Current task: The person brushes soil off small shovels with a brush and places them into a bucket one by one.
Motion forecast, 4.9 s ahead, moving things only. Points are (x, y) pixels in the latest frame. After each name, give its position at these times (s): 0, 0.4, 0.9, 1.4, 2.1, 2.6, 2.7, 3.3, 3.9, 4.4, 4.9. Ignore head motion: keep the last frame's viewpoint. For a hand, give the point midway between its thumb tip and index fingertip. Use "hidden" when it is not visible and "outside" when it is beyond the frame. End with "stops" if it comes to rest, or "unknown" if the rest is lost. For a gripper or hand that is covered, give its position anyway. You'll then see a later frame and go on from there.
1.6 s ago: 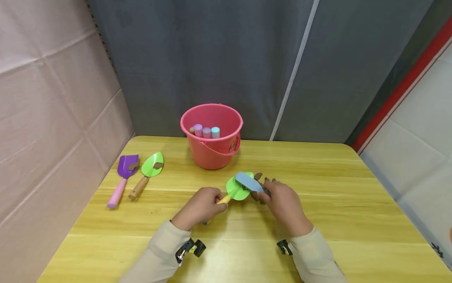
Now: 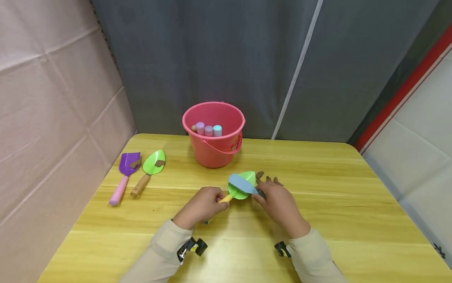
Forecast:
blue brush: (247, 187) (262, 178) (250, 184) (245, 187) (248, 184) (261, 176) (254, 180) (262, 176) (257, 179) (268, 170) (245, 181)
green shovel with yellow handle: (232, 195) (230, 194) (230, 193) (231, 193) (234, 191) (234, 192) (234, 192) (232, 193) (230, 193) (226, 187) (231, 192)
left hand: (224, 207) (222, 205) (222, 203) (225, 202) (229, 202) (228, 203) (228, 202) (224, 203) (223, 202) (220, 192) (225, 200)
right hand: (256, 196) (268, 190) (259, 194) (256, 196) (258, 194) (267, 189) (262, 192) (266, 188) (264, 191) (274, 182) (254, 195)

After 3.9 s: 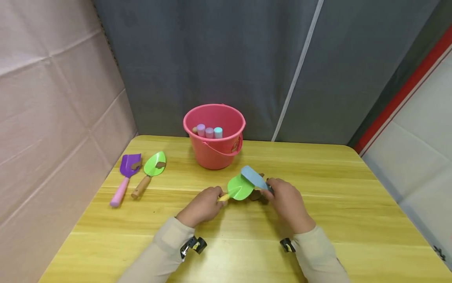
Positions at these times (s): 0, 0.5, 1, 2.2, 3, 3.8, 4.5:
blue brush: (258, 181) (268, 172) (246, 182) (241, 188) stops
left hand: (224, 203) (221, 194) (225, 202) (226, 205) stops
right hand: (264, 192) (274, 184) (255, 196) stops

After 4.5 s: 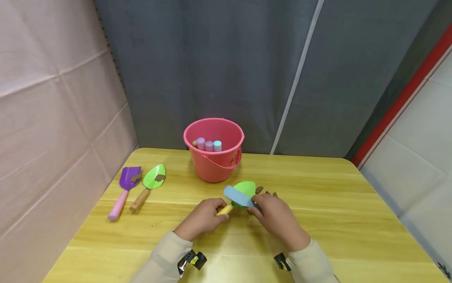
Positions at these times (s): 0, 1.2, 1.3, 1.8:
blue brush: (242, 199) (256, 188) (246, 193) (258, 189)
right hand: (253, 209) (263, 202) (256, 206) (266, 204)

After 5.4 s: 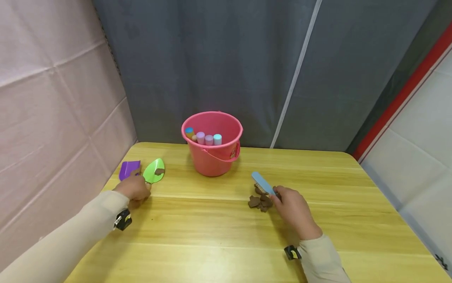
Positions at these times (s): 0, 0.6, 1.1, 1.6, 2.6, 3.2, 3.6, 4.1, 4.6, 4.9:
blue brush: (266, 186) (269, 185) (251, 188) (245, 195) (253, 189) (249, 195) (250, 195) (251, 193) (266, 180) (245, 196)
green shovel with wooden handle: (150, 180) (168, 189) (210, 196) (232, 199) (230, 202) stops
left hand: (141, 197) (153, 206) (196, 212) (221, 215) (221, 220) stops
right hand: (273, 197) (275, 197) (260, 202) (254, 207) (260, 203) (258, 207) (258, 206) (259, 204) (271, 194) (256, 205)

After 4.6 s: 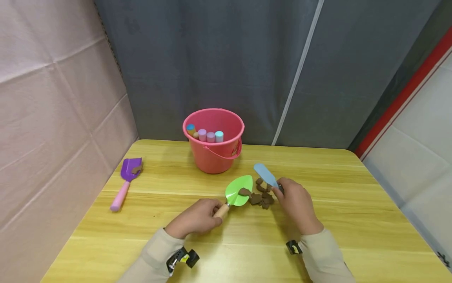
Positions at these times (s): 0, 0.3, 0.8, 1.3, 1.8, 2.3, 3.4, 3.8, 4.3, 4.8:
blue brush: (268, 177) (247, 193) (251, 189) (255, 187) (266, 181) (244, 195) (262, 183) (246, 195) (250, 189) (262, 180)
right hand: (273, 191) (258, 203) (260, 200) (263, 199) (273, 193) (255, 204) (268, 197) (257, 205) (260, 201) (270, 194)

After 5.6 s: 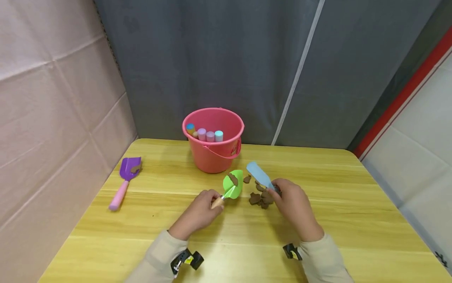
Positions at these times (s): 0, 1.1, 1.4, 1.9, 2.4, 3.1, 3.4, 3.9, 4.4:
blue brush: (262, 177) (250, 188) (253, 186) (260, 182) (248, 191) (257, 183) (245, 191) (244, 190) (261, 178)
green shovel with wooden handle: (227, 193) (235, 202) (235, 203) (234, 202) (234, 203) (232, 201) (233, 201) (234, 199) (233, 196)
left hand: (221, 205) (228, 212) (229, 213) (228, 214) (228, 214) (227, 213) (228, 211) (229, 210) (229, 206)
right hand: (269, 191) (258, 202) (261, 201) (265, 195) (256, 203) (263, 197) (254, 203) (256, 201) (267, 191)

